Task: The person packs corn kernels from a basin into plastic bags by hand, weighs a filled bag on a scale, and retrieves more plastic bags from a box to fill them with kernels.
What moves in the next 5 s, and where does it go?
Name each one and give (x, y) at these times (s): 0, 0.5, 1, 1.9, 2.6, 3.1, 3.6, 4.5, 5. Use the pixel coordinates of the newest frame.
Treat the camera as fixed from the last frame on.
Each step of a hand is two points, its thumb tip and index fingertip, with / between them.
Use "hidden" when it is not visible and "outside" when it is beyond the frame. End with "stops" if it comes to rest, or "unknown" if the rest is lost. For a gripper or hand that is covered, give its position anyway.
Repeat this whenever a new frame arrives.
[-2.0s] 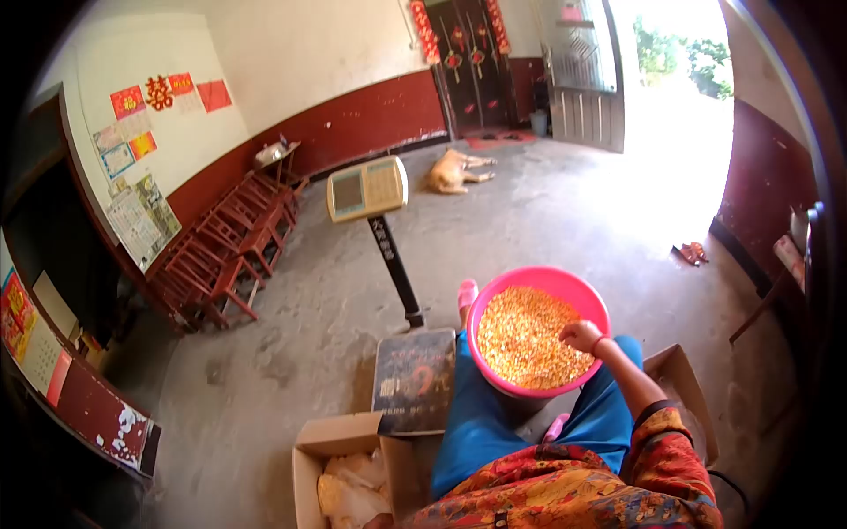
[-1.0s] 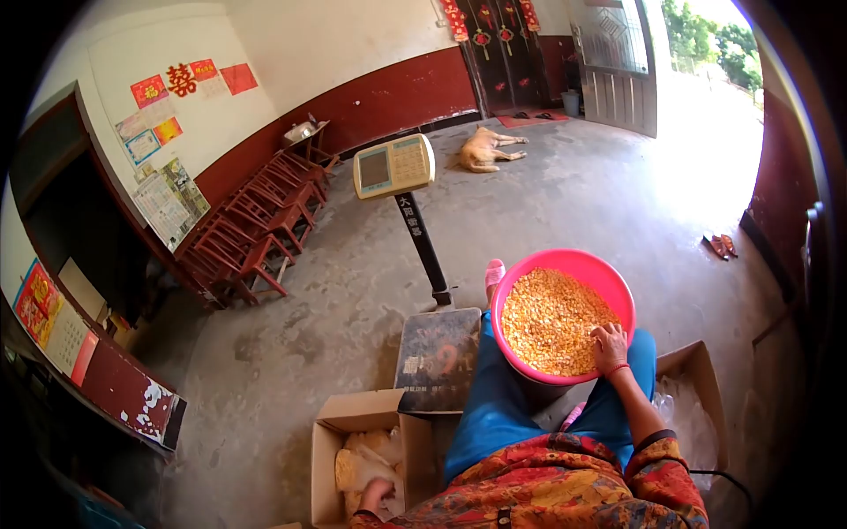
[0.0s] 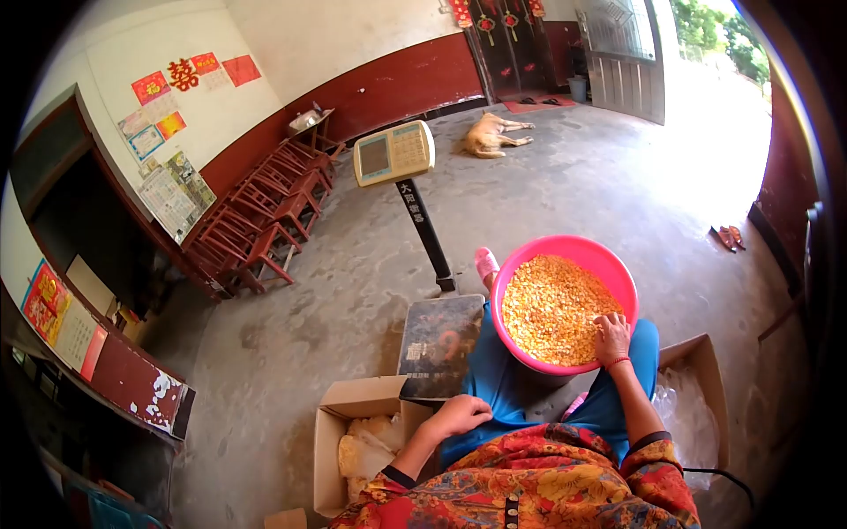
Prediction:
left hand: (490, 415)/(487, 414) outside outside (547, 355)/(550, 350) (548, 357)/(551, 354) (553, 360)/(549, 361) stops

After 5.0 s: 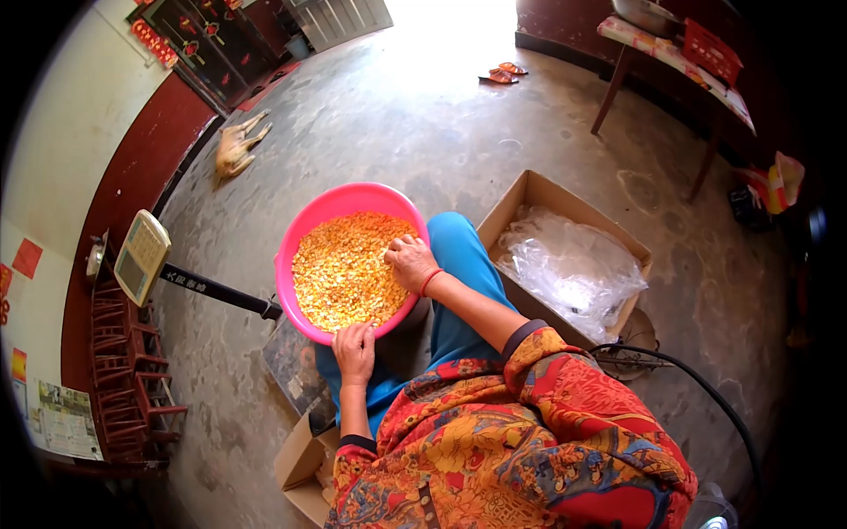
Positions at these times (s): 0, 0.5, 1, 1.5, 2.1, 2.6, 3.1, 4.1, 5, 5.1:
clear plastic bag: hidden hidden hidden hidden hidden hidden (603, 281) (561, 217) (299, 279) (306, 286)
left hand: (371, 330)/(371, 324) (384, 335)/(370, 325) (385, 335)/(370, 324) (385, 335)/(369, 325) (386, 335)/(370, 323) (386, 333)/(372, 324) (386, 333)/(373, 323) (371, 333)/(360, 316) (302, 335)/(305, 313) (302, 333)/(310, 311)
right hand: (395, 264)/(389, 262) (393, 263)/(388, 262) (394, 264)/(389, 264) (393, 265)/(387, 264) (531, 256)/(533, 246) (564, 289)/(566, 284) (591, 302)/(593, 297) (587, 212)/(580, 217) (329, 291)/(324, 260) (326, 279)/(324, 248)

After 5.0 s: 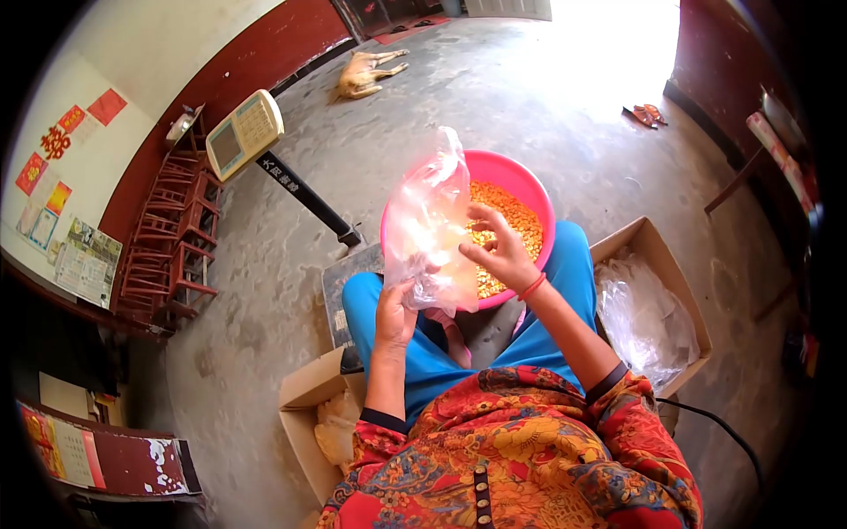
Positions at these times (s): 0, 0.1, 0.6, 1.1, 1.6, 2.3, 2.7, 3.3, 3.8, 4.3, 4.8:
clear plastic bag: (430, 222) (436, 232) (454, 239) (439, 265) (418, 284) (456, 243) (465, 244) (461, 253) (457, 258) (463, 260) (459, 269)
left hand: (409, 279)/(419, 257) (410, 277)/(425, 258) (376, 275)/(378, 269) (409, 246)/(376, 221) (382, 245)/(380, 234) (448, 301)/(442, 270) (454, 284)/(435, 249) (446, 281)/(443, 278) (449, 287)/(446, 280) (445, 293)/(433, 273) (425, 283)/(422, 272)
right hand: (463, 248)/(468, 215) (464, 235)/(470, 204) (534, 197)/(528, 185) (474, 272)/(461, 279) (468, 265)/(455, 272) (495, 257)/(490, 265) (510, 262)/(512, 268) (509, 246)/(499, 235) (466, 285)/(470, 275) (474, 277)/(474, 277) (479, 263)/(479, 271)

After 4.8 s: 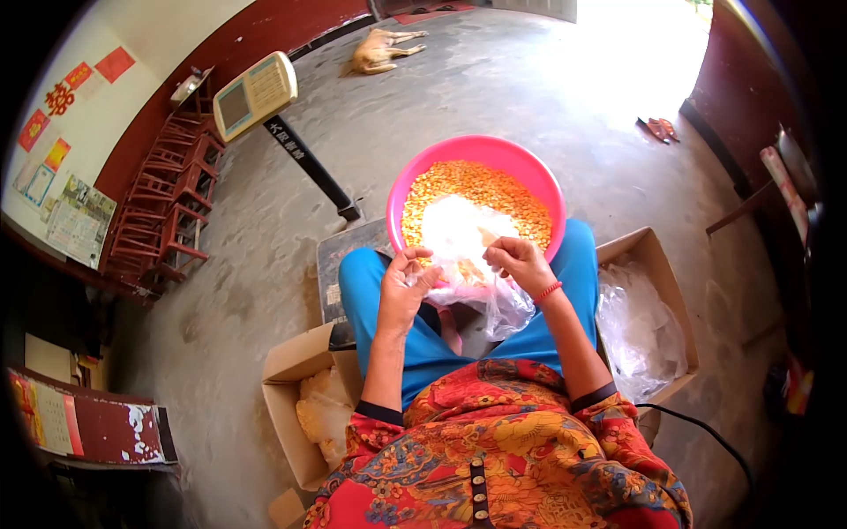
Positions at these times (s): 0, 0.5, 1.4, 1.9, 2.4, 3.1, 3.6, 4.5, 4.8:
clear plastic bag: (470, 254) (486, 255) (476, 279) (457, 275) (436, 285) (467, 272) (468, 256) (467, 229) (468, 219)
left hand: (434, 265)/(431, 253) (474, 283)/(444, 239) (440, 289)/(438, 289) (390, 263)/(402, 258) (355, 261)/(368, 272) (404, 258)/(425, 274) (428, 259)/(442, 272) (442, 214)/(444, 188) (441, 204)/(447, 189)
right hand: (491, 251)/(489, 258) (496, 244)/(491, 248) (523, 255)/(523, 243) (519, 255)/(510, 248) (493, 312)/(480, 305) (509, 254)/(504, 238) (505, 211)/(503, 195) (488, 248)/(481, 234) (481, 253)/(463, 242)

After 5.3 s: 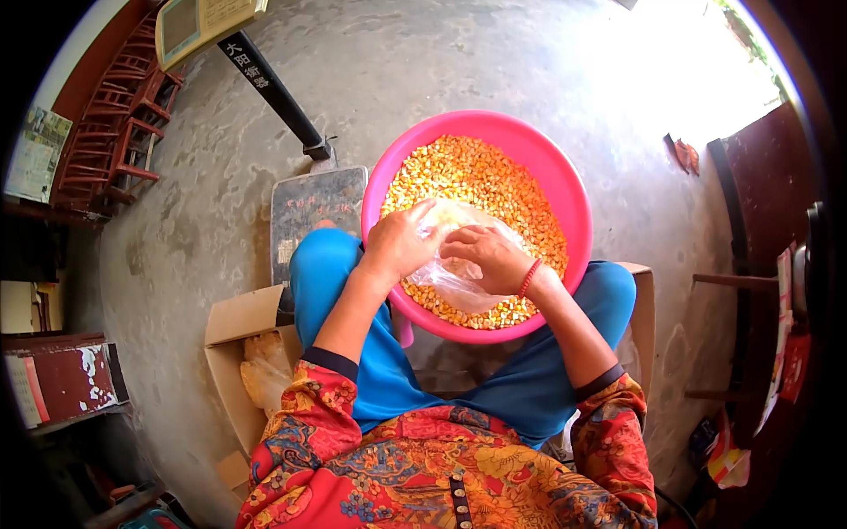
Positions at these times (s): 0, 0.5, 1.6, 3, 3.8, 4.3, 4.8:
right hand: (470, 275)/(448, 259) (491, 266)/(474, 234) (505, 173)/(498, 173) (477, 202)/(480, 195) (458, 201)/(452, 216) (510, 189)/(514, 186) (506, 179)/(494, 184)

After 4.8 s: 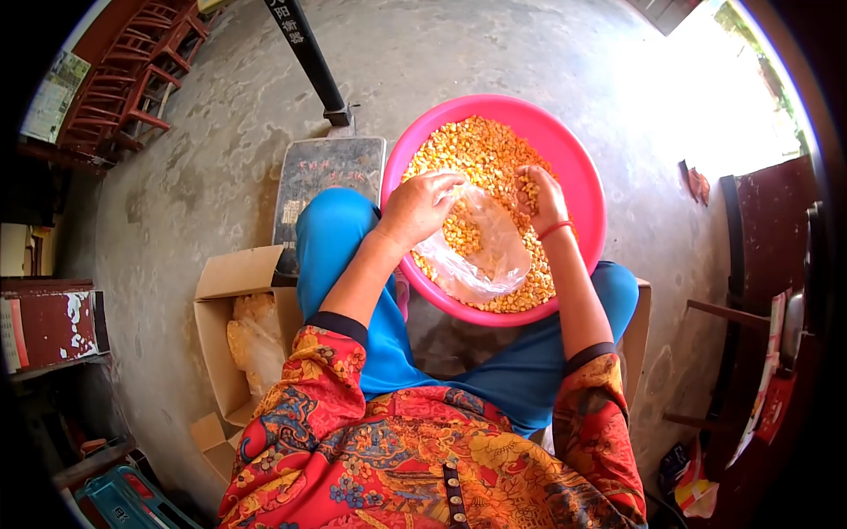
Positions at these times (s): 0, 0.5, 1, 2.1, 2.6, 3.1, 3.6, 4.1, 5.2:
clear plastic bag: (474, 243) (475, 252) (477, 245) (470, 250) (472, 246) (471, 245) (471, 246) (471, 244) (478, 196)
left hand: (453, 198)/(462, 181) (451, 199)/(461, 184) (452, 197)/(463, 183) (448, 196)/(457, 179) (449, 197)/(459, 181) (450, 194)/(459, 179) (451, 198)/(458, 184) (450, 195)/(459, 181) (426, 169)/(438, 141)
right hand: (531, 167)/(519, 171) (481, 200)/(468, 202) (535, 186)/(541, 185) (462, 209)/(452, 215) (503, 198)/(510, 194) (533, 175)/(522, 179) (528, 169)/(522, 181) (509, 162)/(504, 177) (525, 172)/(518, 165)

